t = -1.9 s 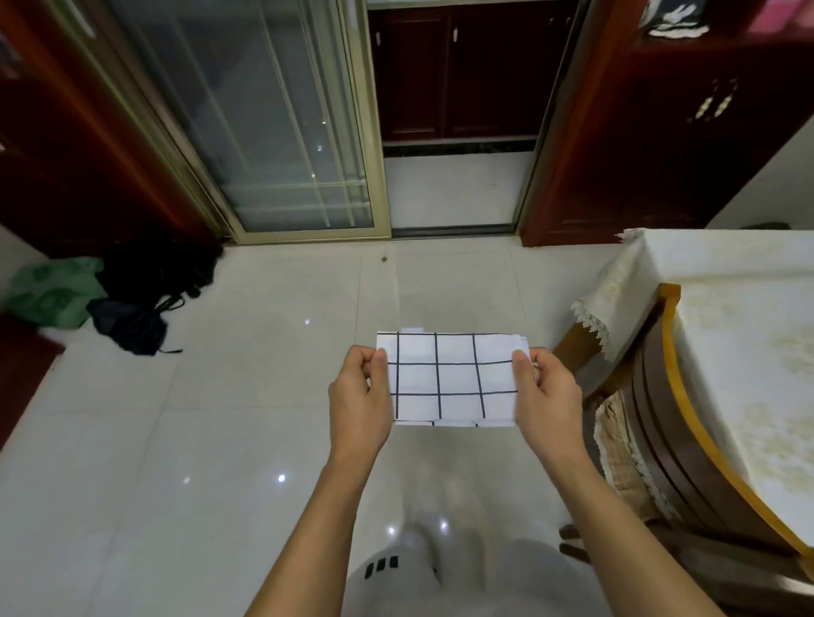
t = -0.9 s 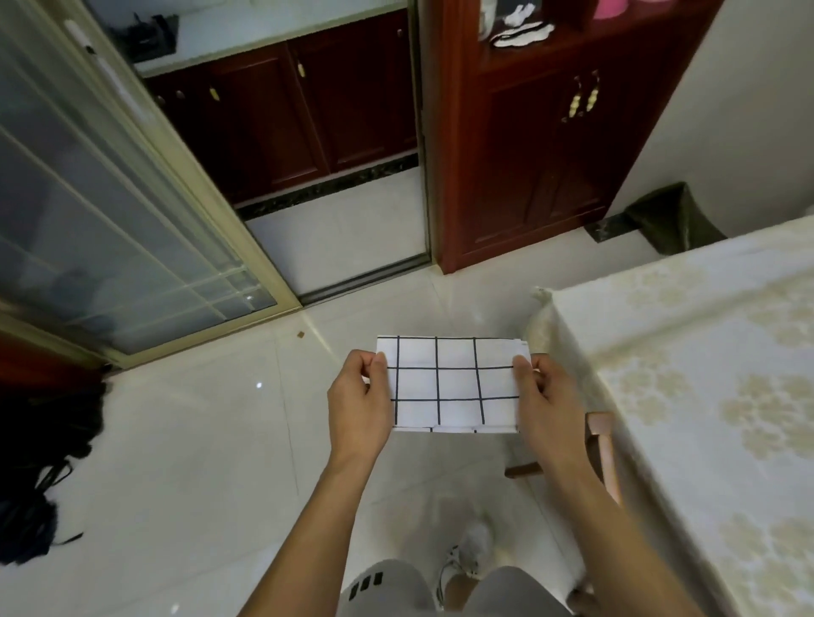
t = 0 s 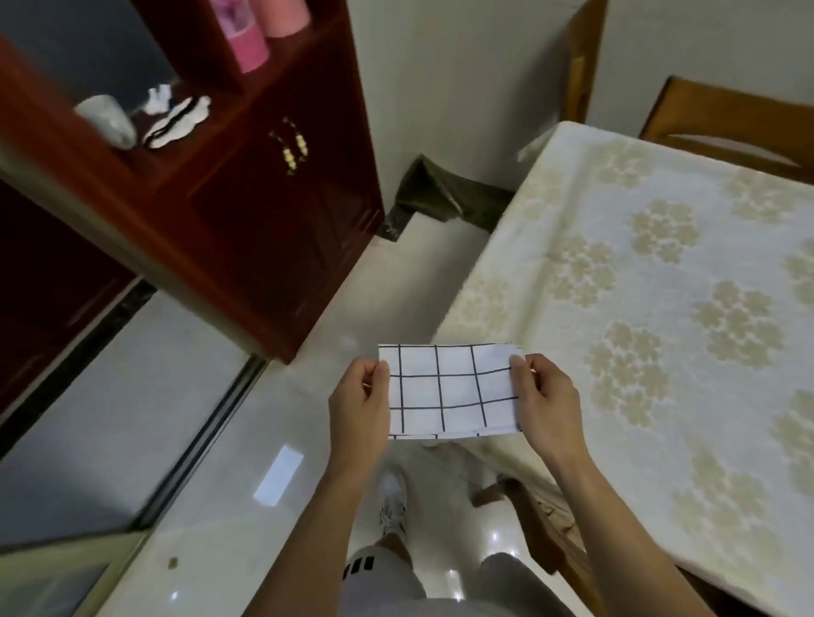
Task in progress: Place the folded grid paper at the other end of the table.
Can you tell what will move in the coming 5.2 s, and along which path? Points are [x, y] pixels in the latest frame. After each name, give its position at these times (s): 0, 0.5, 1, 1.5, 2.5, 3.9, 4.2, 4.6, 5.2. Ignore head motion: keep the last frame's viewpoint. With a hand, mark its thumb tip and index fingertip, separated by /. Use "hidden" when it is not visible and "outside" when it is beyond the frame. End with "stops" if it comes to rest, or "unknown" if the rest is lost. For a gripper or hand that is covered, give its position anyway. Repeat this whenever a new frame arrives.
white grid-patterned sheet: [452, 391] [476, 310] [534, 318] [525, 340] [533, 330] hidden hidden hidden hidden
left hand: [383, 365]/[387, 387] [431, 286]/[427, 302] [487, 294]/[478, 308] [483, 318]/[475, 325] [531, 246]/[524, 213] outside outside unknown
right hand: [519, 360]/[520, 392] [555, 326]/[547, 331] [600, 335]/[593, 343] [576, 355]/[574, 372] [630, 277]/[662, 265] outside unknown

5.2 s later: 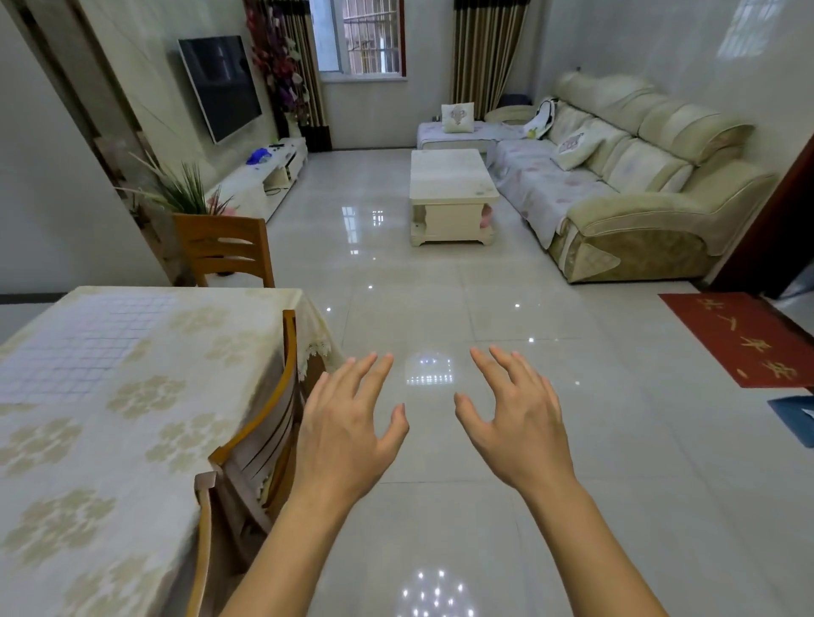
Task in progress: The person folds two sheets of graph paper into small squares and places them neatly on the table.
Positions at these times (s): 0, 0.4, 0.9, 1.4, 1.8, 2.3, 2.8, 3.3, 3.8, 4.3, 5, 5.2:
left hand: [400, 408]/[386, 356] [414, 354]/[403, 322] [379, 262]/[374, 248] [375, 233]/[370, 224] [395, 203]/[387, 191] [377, 183]/[368, 179] [325, 164]/[315, 160] [296, 162]/[286, 160] [258, 155]/[246, 156] [228, 162]/[213, 163] [155, 172]/[139, 177] [136, 180]/[120, 185]
right hand: [463, 398]/[475, 352] [452, 345]/[461, 315] [409, 259]/[422, 246] [400, 228]/[409, 218] [411, 195]/[416, 184] [392, 185]/[393, 176] [343, 166]/[343, 159] [306, 162]/[305, 157] [269, 151]/[263, 153] [233, 160]/[223, 161] [158, 167]/[147, 170] [138, 179]/[124, 178]

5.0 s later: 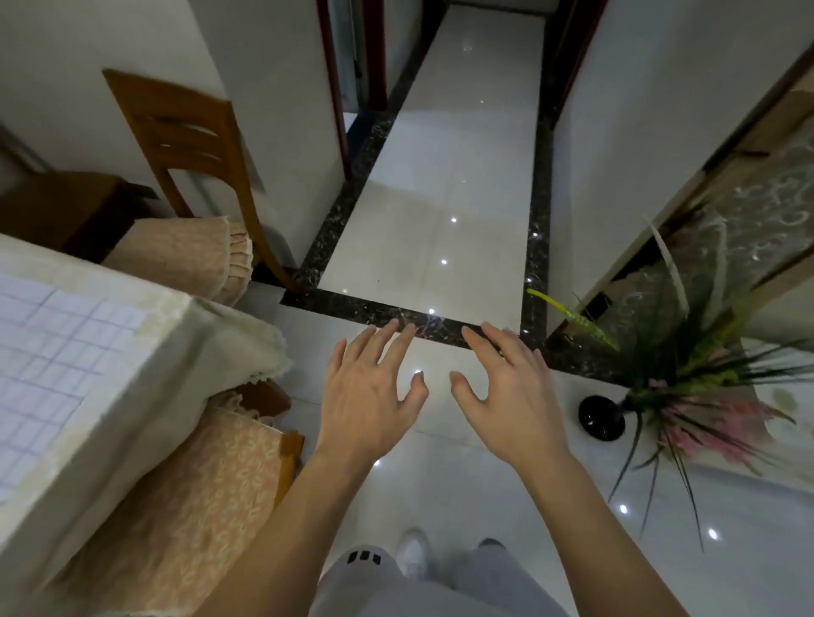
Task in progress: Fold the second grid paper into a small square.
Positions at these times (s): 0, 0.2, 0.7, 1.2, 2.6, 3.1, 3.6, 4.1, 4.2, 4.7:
white grid-patterned sheet: [45, 369] [45, 369] [45, 369] [45, 369] [45, 369] outside outside outside [8, 335] outside
left hand: [419, 374]/[404, 329] [377, 328]/[360, 293] [282, 233]/[252, 217] [193, 255]/[154, 249] [79, 407]/[50, 388] [69, 414]/[49, 404] [49, 422]/[39, 410] [88, 368]/[76, 368] [99, 364]/[82, 363] [53, 345]/[27, 350]
right hand: [458, 374]/[470, 333] [413, 324]/[420, 286] [311, 217]/[300, 193] [205, 225]/[180, 211] [94, 358]/[54, 362] [104, 369]/[75, 374] [103, 358]/[80, 364] [144, 315]/[112, 323] [151, 298]/[115, 307] [104, 255]/[67, 265]

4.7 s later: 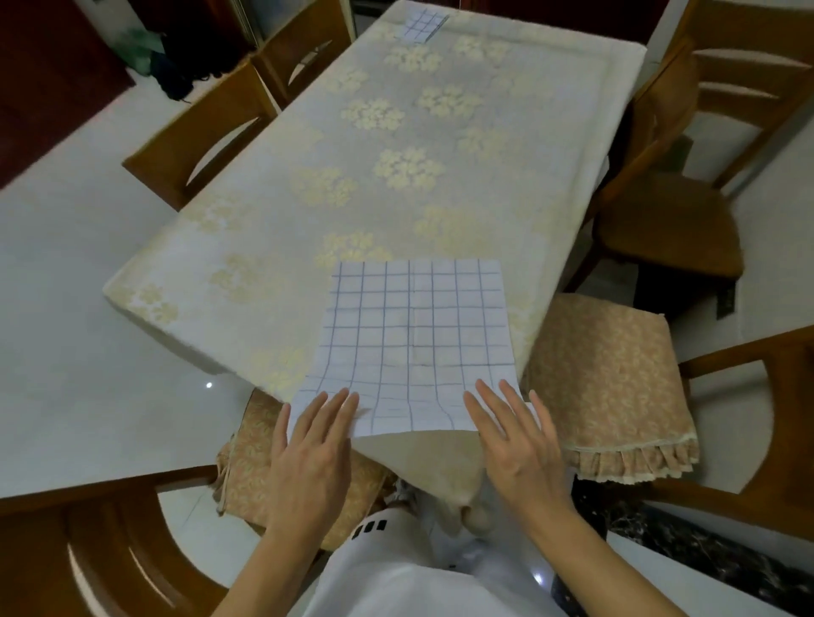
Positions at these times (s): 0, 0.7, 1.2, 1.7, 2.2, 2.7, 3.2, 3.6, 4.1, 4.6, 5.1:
white grid-patterned sheet: [413, 343] [420, 332] [417, 332] [414, 330] [411, 318] [413, 322] [416, 331] [414, 329] [411, 325] [410, 320] [422, 326]
left hand: [340, 438]/[349, 401] [362, 273]/[370, 264] [367, 263]/[365, 247] [373, 303]/[368, 280] [370, 339]/[370, 309] [375, 343]/[368, 313] [390, 293]/[380, 264] [381, 291]/[367, 263] [376, 306]/[357, 280] [375, 332]/[348, 309] [324, 349]/[305, 341]
right hand: [503, 431]/[477, 396] [490, 294]/[463, 261] [458, 258]/[462, 245] [448, 292]/[461, 272] [441, 318]/[452, 288] [444, 328]/[461, 296] [430, 288]/[444, 260] [430, 285]/[445, 255] [439, 295]/[451, 261] [441, 339]/[440, 302] [357, 296]/[335, 291]

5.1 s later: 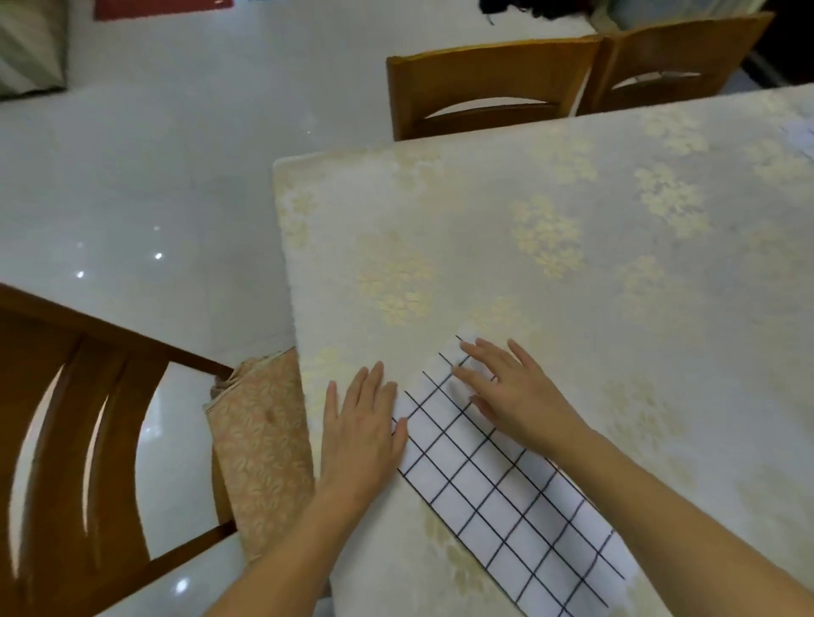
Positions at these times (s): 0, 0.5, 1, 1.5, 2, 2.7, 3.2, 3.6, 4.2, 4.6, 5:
white grid-patterned sheet: [511, 490] [510, 466] [514, 463] [515, 461] [508, 460] [539, 533] [539, 507] [531, 508] [542, 512] [534, 512] [537, 507]
left hand: [397, 425]/[388, 394] [402, 410]/[390, 391] [413, 407]/[394, 398] [408, 405]/[391, 402] [402, 408]/[401, 394] [463, 486]/[465, 469] [555, 611]/[564, 566] outside [525, 523]/[536, 477] [552, 479]/[571, 433] [547, 483]/[561, 427]
right hand: [480, 401]/[464, 375] [436, 370]/[431, 358] [434, 372]/[435, 361] [436, 378]/[441, 366] [437, 385]/[402, 357] [526, 431]/[493, 416] [621, 529]/[574, 498] [625, 580]/[586, 539] [578, 514]/[572, 474] [574, 489]/[608, 457] [572, 494]/[622, 472]

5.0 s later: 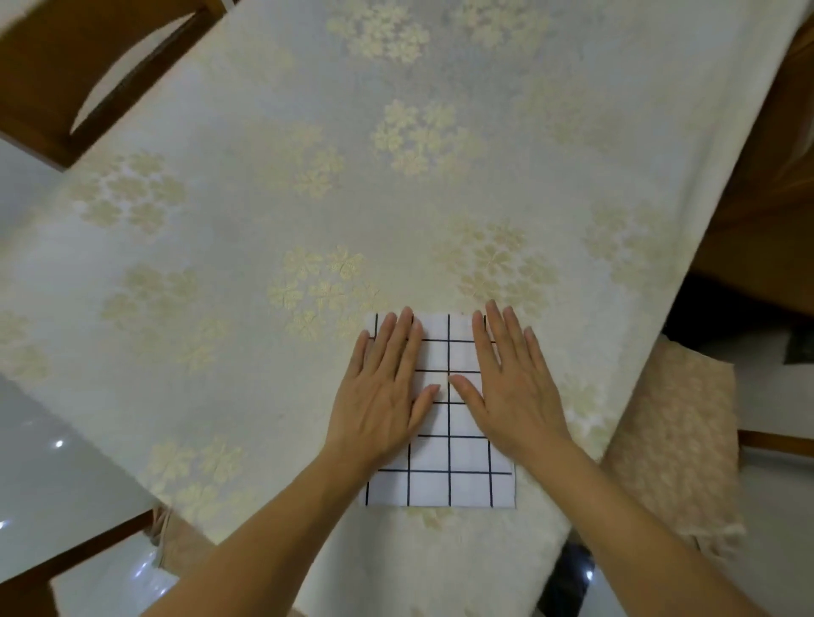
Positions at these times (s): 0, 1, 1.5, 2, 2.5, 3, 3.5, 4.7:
white grid-patterned sheet: [439, 410] [440, 408] [439, 408] [440, 406] [437, 399] [439, 386] [459, 193] [463, 458]
left hand: [432, 383]/[410, 325] [395, 344]/[400, 302] [400, 324]/[399, 301] [420, 320]/[412, 312] [416, 321]/[421, 296] [406, 319]/[423, 294] [396, 207]/[430, 155] [417, 474]/[432, 458]
right hand: [456, 373]/[484, 317] [479, 349]/[477, 318] [454, 328]/[459, 314] [458, 320]/[465, 323] [453, 330]/[456, 305] [452, 315]/[442, 305] [515, 220]/[482, 158] [495, 479]/[491, 470]

